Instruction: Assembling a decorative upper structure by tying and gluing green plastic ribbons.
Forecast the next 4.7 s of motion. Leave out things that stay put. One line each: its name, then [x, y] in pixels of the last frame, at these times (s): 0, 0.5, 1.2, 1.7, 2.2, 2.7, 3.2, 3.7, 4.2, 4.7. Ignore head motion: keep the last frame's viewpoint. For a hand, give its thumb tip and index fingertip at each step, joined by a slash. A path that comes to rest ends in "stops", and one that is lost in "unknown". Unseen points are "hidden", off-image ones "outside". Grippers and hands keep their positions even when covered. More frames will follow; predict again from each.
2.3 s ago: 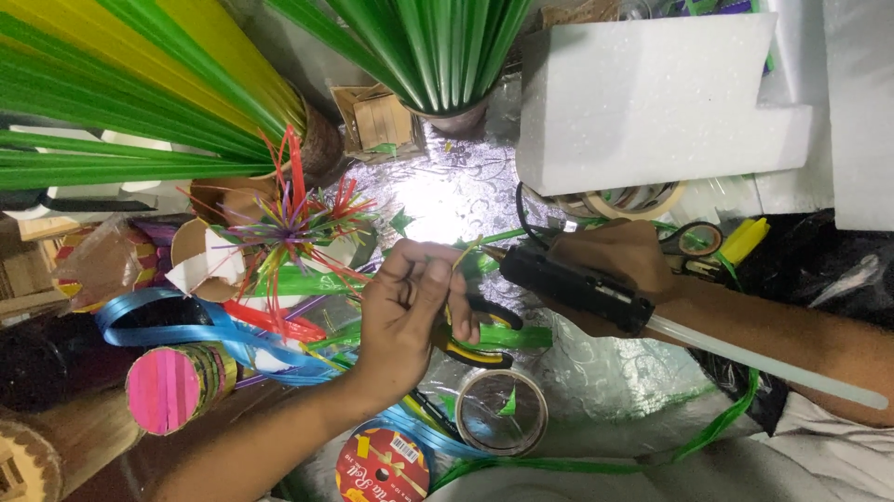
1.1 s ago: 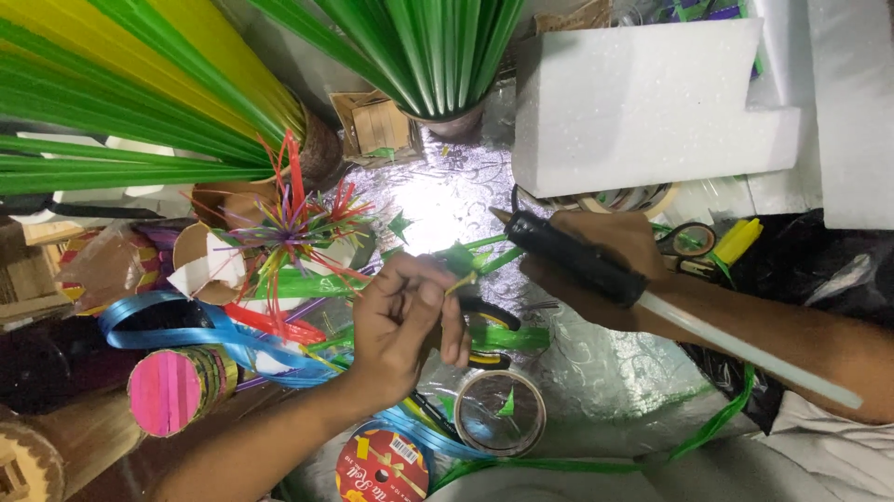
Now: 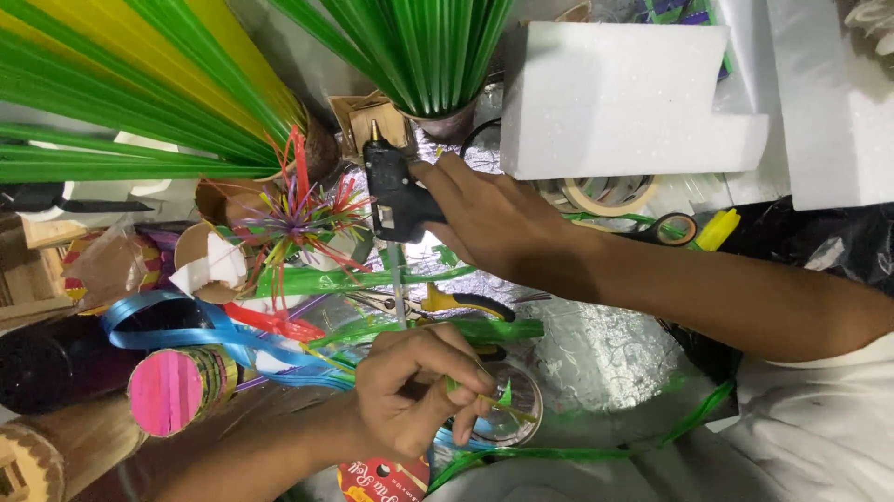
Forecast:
thin yellow stem: [492, 402] [481, 365] [480, 275] [481, 286] [478, 321] [467, 317] [484, 335] [465, 301] [448, 281] [450, 270]
left hand: [466, 377]/[481, 380] [458, 352]/[473, 351] [451, 276]/[473, 269] [460, 281]/[480, 272] [471, 309]/[478, 280] [462, 306]/[474, 265] [486, 320]/[483, 282] [466, 302]/[472, 276] [440, 273]/[461, 264] [445, 271]/[468, 252]
right hand: [428, 229]/[413, 171] [424, 226]/[421, 194] [494, 276]/[476, 259] [494, 268]/[492, 261] [501, 259]/[495, 257] [507, 250]/[507, 250] [509, 289]/[467, 259] [514, 271]/[510, 259] [506, 266]/[498, 257] [508, 274]/[507, 258]

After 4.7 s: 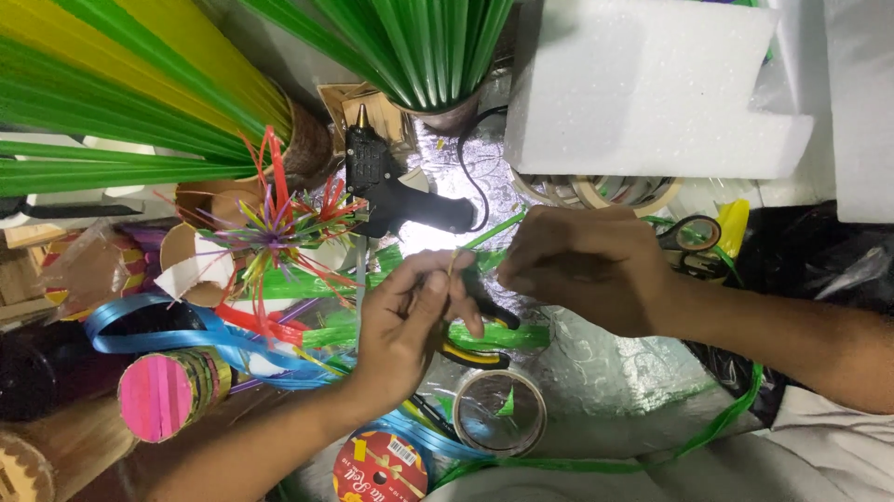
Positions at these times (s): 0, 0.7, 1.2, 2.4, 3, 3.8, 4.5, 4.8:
thin yellow stem: [448, 279] [488, 296] [493, 306] [502, 308] [504, 310] stops
small green plastic leaf: hidden [553, 264] [545, 255] [538, 245] [536, 251] stops
left hand: [442, 281]/[468, 259] [481, 285]/[494, 288] [488, 292]/[496, 290] [497, 298]/[504, 292] stops
right hand: [510, 288]/[510, 272] [534, 277]/[537, 260] [527, 271]/[531, 256] [520, 260]/[524, 246] [520, 261]/[526, 253] [515, 276]/[523, 251] [515, 273]/[519, 244] [516, 279]/[511, 247]

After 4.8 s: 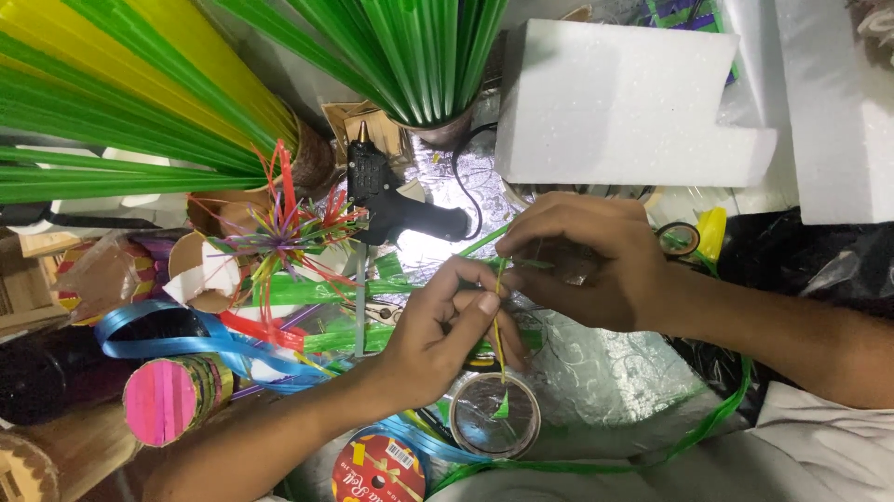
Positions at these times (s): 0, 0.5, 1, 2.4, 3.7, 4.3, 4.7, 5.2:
small green plastic leaf: [527, 261] [521, 270] [522, 270] [525, 273] [524, 272] [527, 270] [528, 270] [497, 258]
left hand: [494, 301]/[499, 297] [494, 304]/[500, 299] [497, 305]/[501, 301] [497, 306]/[504, 299] [500, 306]/[504, 302] [501, 306]/[506, 304] [502, 308]/[506, 304] [480, 292]/[482, 287]
right hand: [507, 281]/[502, 251] [504, 282]/[500, 258] [504, 281]/[501, 262] [504, 288]/[499, 269] [504, 284]/[506, 267] [506, 284]/[505, 268] [505, 282]/[508, 268] [516, 268]/[502, 243]

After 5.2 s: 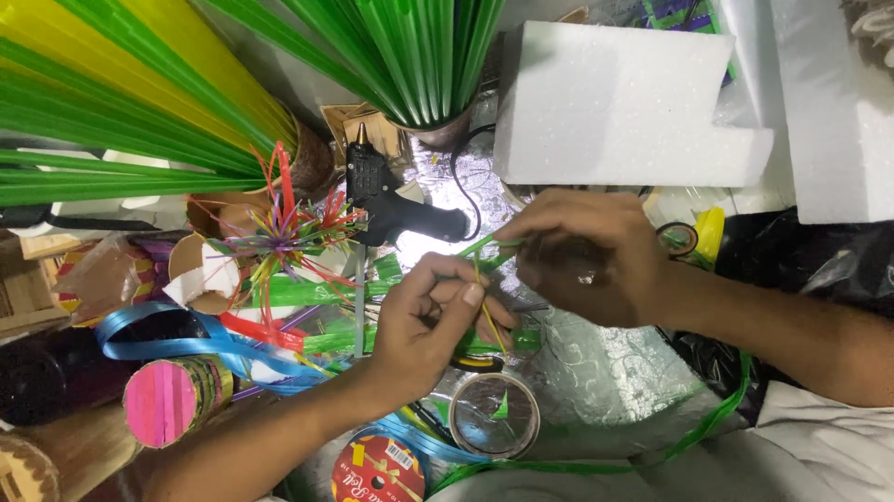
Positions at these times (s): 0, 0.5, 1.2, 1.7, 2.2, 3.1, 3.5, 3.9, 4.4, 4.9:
thin yellow stem: [485, 304] [490, 308] [497, 302] [497, 299] [499, 298] [499, 295] [499, 293] [499, 292] [498, 289] [497, 300]
left hand: [478, 292]/[479, 288] [487, 306]/[484, 294] [498, 315]/[493, 300] [499, 311]/[494, 300] [499, 307]/[495, 301] [498, 303]/[497, 300] [500, 302]/[499, 298] [501, 299]/[498, 296] [502, 298]/[498, 292] [489, 288]/[493, 282]
right hand: [513, 268]/[499, 243] [505, 303]/[495, 276] [504, 310]/[498, 289] [503, 306]/[499, 289] [493, 302]/[489, 286] [496, 295]/[495, 284] [495, 295]/[494, 283] [493, 296]/[495, 282] [494, 289]/[496, 278] [495, 283]/[497, 269]

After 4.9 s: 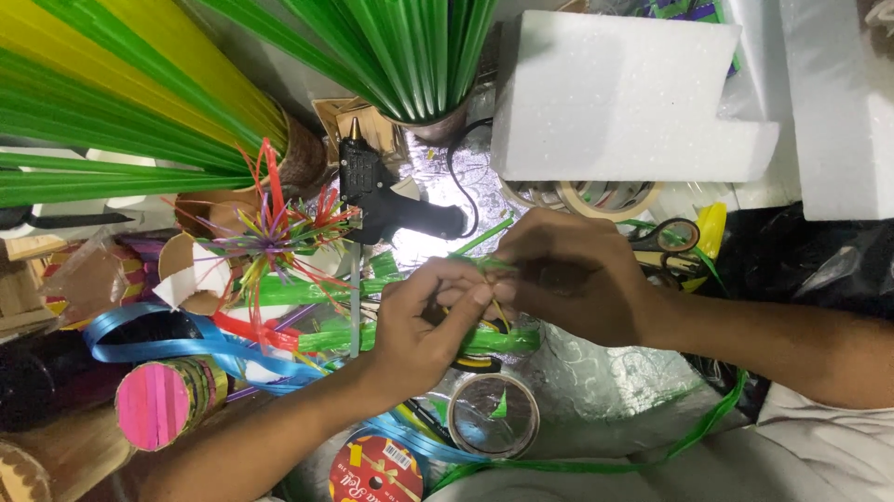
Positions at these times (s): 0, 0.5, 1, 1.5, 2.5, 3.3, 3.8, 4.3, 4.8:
thin yellow stem: [494, 300] [499, 318] [501, 320] [502, 323] [498, 292] [380, 274] [321, 268] [386, 306] [482, 301]
small green plastic leaf: [492, 264] [511, 269] [518, 270] [519, 273] [534, 281] [431, 270] [370, 261] [430, 296] [537, 281]
left hand: [486, 287]/[490, 281] [499, 293]/[499, 284] [503, 296]/[504, 292] [502, 300]/[505, 299] [501, 301]/[498, 291] [504, 449]/[494, 422] [513, 430]/[504, 414] [447, 421]/[458, 402] [492, 309]/[480, 276]
right hand: [492, 283]/[495, 268] [497, 275]/[489, 267] [494, 280]/[491, 278] [495, 281]/[492, 282] [487, 302]/[484, 279] [378, 291]/[369, 272] [333, 273]/[321, 263] [393, 309]/[377, 293] [493, 305]/[490, 296]

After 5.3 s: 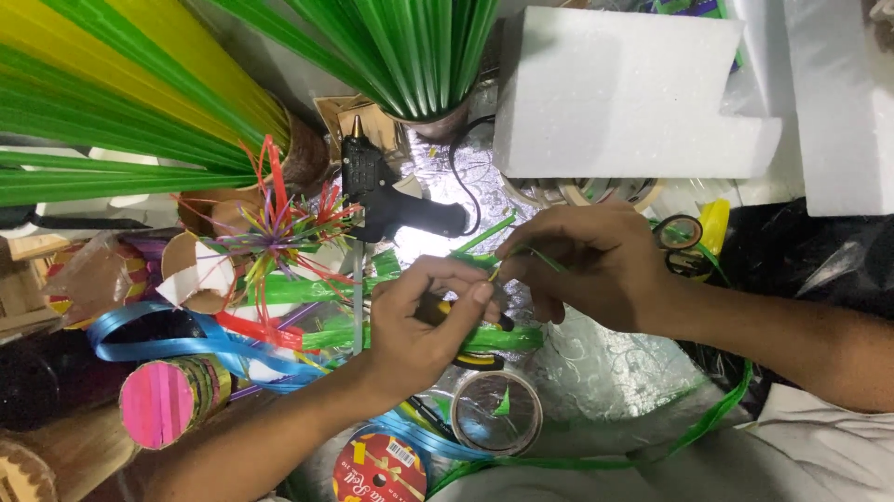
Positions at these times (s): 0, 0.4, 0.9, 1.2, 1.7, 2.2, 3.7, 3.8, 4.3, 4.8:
thin yellow stem: [493, 276] [494, 284] [497, 292] [500, 302] [502, 311] [504, 303] [485, 295] [488, 298] [463, 326] [516, 405]
small green plastic leaf: [542, 259] [536, 270] [520, 264] [534, 276] [513, 271] [486, 283] [453, 293] [456, 306] [452, 334] [544, 409]
left hand: [486, 292]/[483, 280] [489, 297]/[488, 284] [500, 305]/[492, 297] [504, 311]/[494, 306] [507, 317]/[497, 311] [488, 306]/[475, 280] [478, 292]/[481, 278] [487, 297]/[484, 283] [463, 327]/[457, 313] [512, 395]/[507, 390]
right hand: [508, 271]/[500, 259] [511, 282]/[503, 270] [512, 291]/[505, 268] [507, 307]/[505, 291] [507, 309]/[511, 302] [509, 308]/[503, 297] [488, 294]/[496, 302] [488, 295]/[499, 305] [503, 281]/[510, 278] [500, 264]/[481, 253]

